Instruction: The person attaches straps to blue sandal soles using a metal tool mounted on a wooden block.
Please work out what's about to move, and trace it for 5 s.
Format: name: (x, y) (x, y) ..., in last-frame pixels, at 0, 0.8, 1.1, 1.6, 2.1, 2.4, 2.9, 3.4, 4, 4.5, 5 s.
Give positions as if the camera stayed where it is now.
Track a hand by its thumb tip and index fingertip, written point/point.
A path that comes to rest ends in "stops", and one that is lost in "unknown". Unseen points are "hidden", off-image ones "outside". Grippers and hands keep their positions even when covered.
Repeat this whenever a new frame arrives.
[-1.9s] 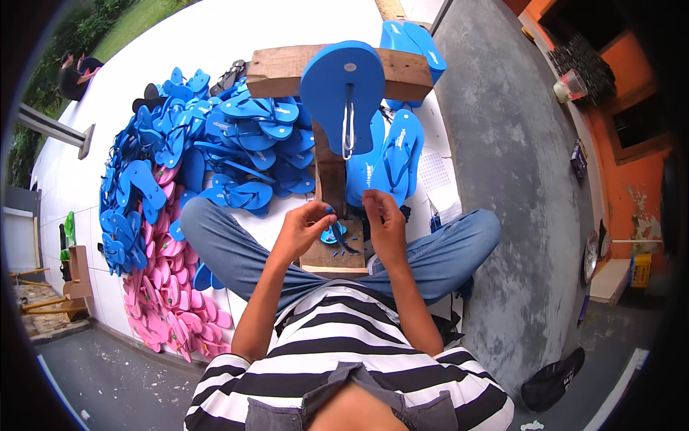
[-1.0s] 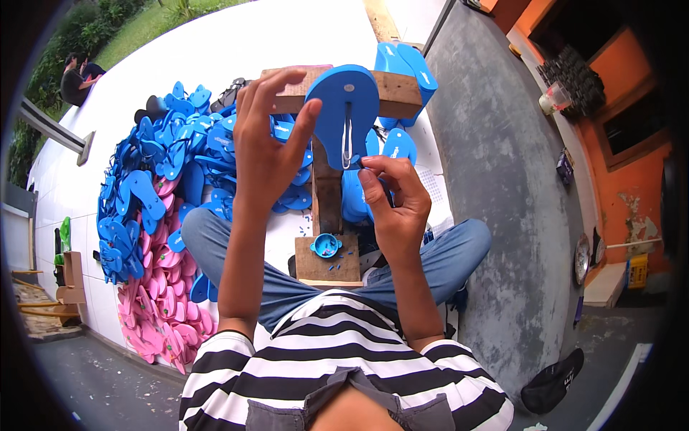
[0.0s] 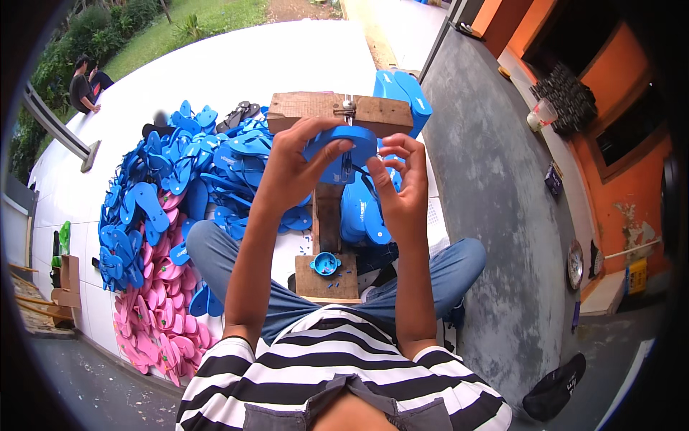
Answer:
blue sandal sole: (340, 151) (337, 236) (336, 226) (331, 222) (352, 213) (363, 202) (361, 126) (358, 132) stops
blue sandal strap: (350, 175) hidden hidden (319, 267) (327, 244) (332, 229) (341, 204) (345, 226) (316, 205) (352, 230) (337, 213)
left hand: (348, 142)/(345, 124) (345, 240)/(338, 220) (343, 227)/(338, 200) (321, 228)/(300, 205) (336, 221)/(328, 199) (343, 202)/(334, 180) (343, 121)/(328, 118) (345, 245)/(341, 241) (293, 214)/(289, 209) (343, 215)/(343, 217) (320, 115)/(312, 102)
right hand: (367, 160)/(378, 136) (346, 256)/(367, 236) (348, 239)/(344, 240) (367, 221)/(334, 218) (344, 221)/(363, 197) (349, 206)/(370, 178) (351, 144)/(412, 127) (347, 237)/(348, 235) (376, 228)/(378, 223) (359, 211)/(345, 207) (357, 181)/(353, 173)

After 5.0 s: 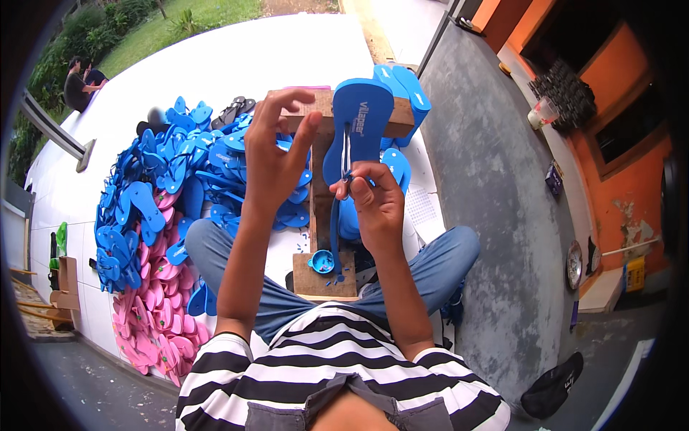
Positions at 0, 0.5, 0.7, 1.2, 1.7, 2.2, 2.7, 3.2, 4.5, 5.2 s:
blue sandal sole: (357, 131) (356, 129) (358, 147) (361, 152) (349, 274) (329, 257) (333, 238) (328, 207) (328, 133) (328, 133)
blue sandal strap: (336, 218) (347, 211) (350, 224) (345, 230) (334, 328) (314, 255) (321, 286) hidden (354, 220) (325, 192)
left hand: (317, 115)/(309, 102) (352, 103)/(340, 90) (349, 135)/(339, 125) (354, 132)/(360, 128) (345, 252)/(343, 249) (321, 226)/(315, 225) (338, 250)/(331, 222) (353, 221)/(318, 185) (350, 230)/(350, 219) (301, 113)/(283, 82)
right hand: (357, 185)/(351, 176) (354, 166)/(347, 160) (356, 179)/(350, 173) (349, 149)/(353, 121) (344, 262)/(357, 237) (324, 263)/(332, 263) (348, 236)/(353, 213) (350, 205)/(365, 195) (375, 213)/(370, 207) (358, 181)/(347, 207)

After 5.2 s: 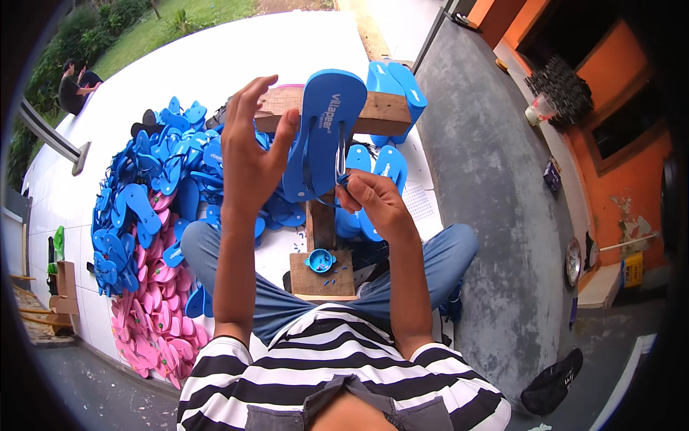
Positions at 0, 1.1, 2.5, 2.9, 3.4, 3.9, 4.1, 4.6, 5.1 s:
blue sandal sole: (323, 131) (332, 154) (337, 264) (295, 242) (288, 235) (278, 218) (286, 199) (267, 196) (280, 202)
blue sandal strap: (321, 192) (330, 214) hidden (307, 244) (287, 227) (277, 202) (288, 189) (269, 192) (280, 197)
blue flip-flop with strap: (390, 172) (390, 172) (390, 172) (390, 172) (384, 186) (323, 241) (317, 245) (301, 250) (318, 241)
left hand: (296, 111)/(277, 79) (336, 123)/(322, 110) (347, 260)/(323, 240) (277, 226)/(268, 217) (244, 257)/(253, 251) (286, 265)/(266, 247) (296, 262)/(276, 242) (286, 263)/(264, 245) (291, 267)/(268, 243)
right hand: (354, 180)/(344, 206) (360, 137)/(338, 124) (336, 260)/(346, 226) (341, 240)/(356, 207) (366, 228)/(398, 203) (344, 309)/(359, 263) (339, 310)/(346, 261) (325, 313)/(330, 266) (334, 306)/(342, 262)

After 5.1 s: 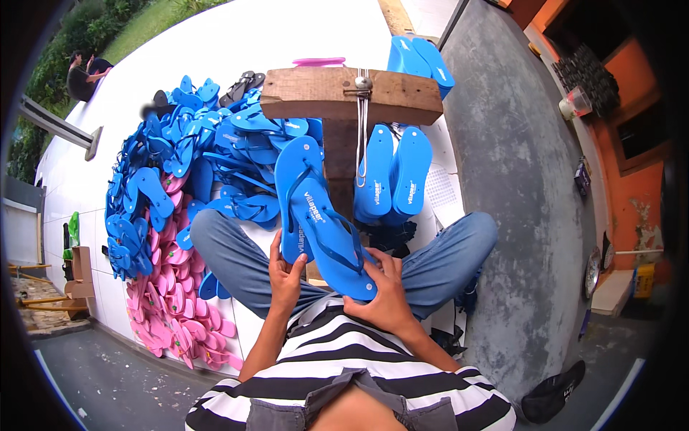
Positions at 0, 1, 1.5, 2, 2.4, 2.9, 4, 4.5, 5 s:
blue sandal sole: (296, 185) (299, 230) (218, 133) hidden hidden hidden hidden hidden hidden
blue flip-flop with strap: (334, 237) (301, 195) (254, 142) (252, 136) stops
blue sandal sole: (411, 170) (411, 170) (411, 170) (411, 170) (386, 176) (364, 239) (358, 111) (354, 117) (354, 117)
blue sandal sole: hidden hidden hidden hidden (412, 169) (412, 169) hidden (413, 161) (385, 230)
left hand: (306, 256)/(283, 229) (301, 266)/(286, 240) (255, 172)/(247, 165) (308, 178)/(302, 170) (345, 209)/(340, 191) (361, 256)/(366, 232) (363, 116)/(343, 75) (336, 184)/(330, 168) (376, 228)/(372, 205)
right hand: (348, 299)/(359, 254) (304, 248)/(316, 210) (316, 247)/(320, 219) (366, 199)/(393, 182) (364, 216)/(404, 198) (366, 248)/(384, 217) (373, 139)/(414, 120) (396, 180)/(431, 171) (363, 257)/(411, 232)

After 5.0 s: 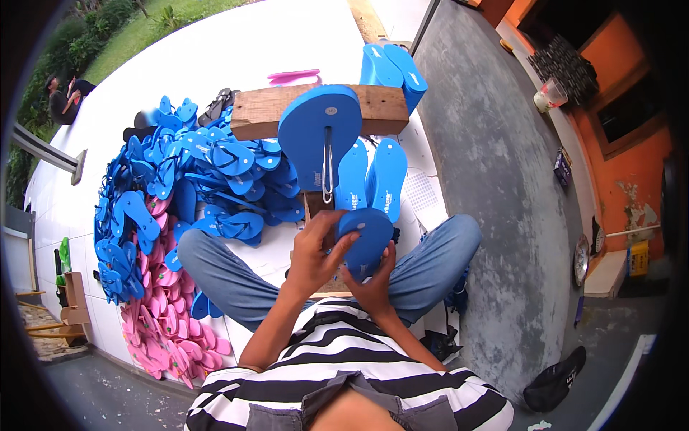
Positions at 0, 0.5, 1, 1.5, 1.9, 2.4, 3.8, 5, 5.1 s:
blue sandal sole: (364, 239) (337, 227) (335, 197) (332, 145) stops
left hand: (354, 238)/(347, 217) (326, 251)/(318, 228) (327, 214)/(306, 178) (308, 163)/(293, 164) (364, 257)/(362, 253) (360, 256)/(360, 248) (322, 237)/(325, 232) (310, 234)/(317, 236) (317, 238)/(324, 240)
right hand: (346, 267)/(391, 239) (343, 242)/(357, 224) (338, 217)/(364, 177) (366, 158)/(410, 131) (404, 192)/(405, 183) (404, 206)/(400, 200) (337, 242)/(330, 239) (352, 214)/(340, 172) (348, 197)/(335, 161)

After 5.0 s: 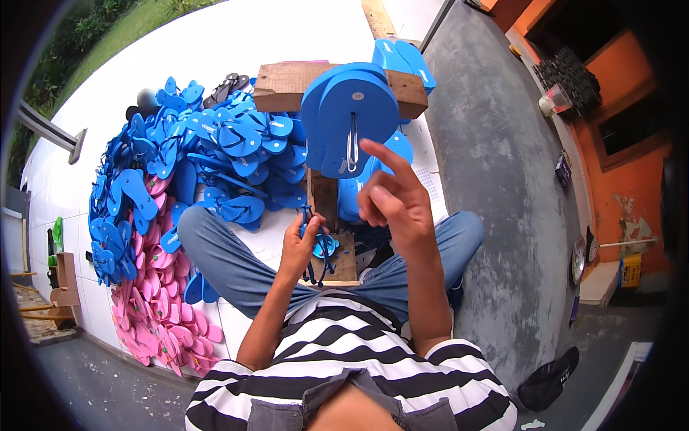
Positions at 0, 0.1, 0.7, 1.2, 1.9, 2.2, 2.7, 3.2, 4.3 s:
blue sandal strap: (315, 239) (320, 238) (315, 241) (320, 239) (287, 242) (292, 243) (322, 245) (367, 263) (331, 230)
blue sandal strap: (308, 239) (313, 239) (307, 241) (312, 239) (279, 242) (285, 243) (308, 245) (262, 246) (320, 295)
left hand: (317, 218)/(323, 221) (323, 222)/(330, 225) (317, 221)/(323, 223) (321, 221)/(327, 223) (282, 224)/(290, 226) (289, 226)/(296, 230) (305, 215)/(315, 212) (256, 248)/(265, 253) (315, 242)/(326, 227)
right hand: (370, 192)/(360, 150) (366, 175)/(357, 138) (361, 184)/(356, 152) (393, 199)/(347, 153) (319, 219)/(333, 190) (319, 229)/(329, 200) (317, 224)/(310, 220) (358, 272)/(363, 262) (336, 218)/(322, 225)

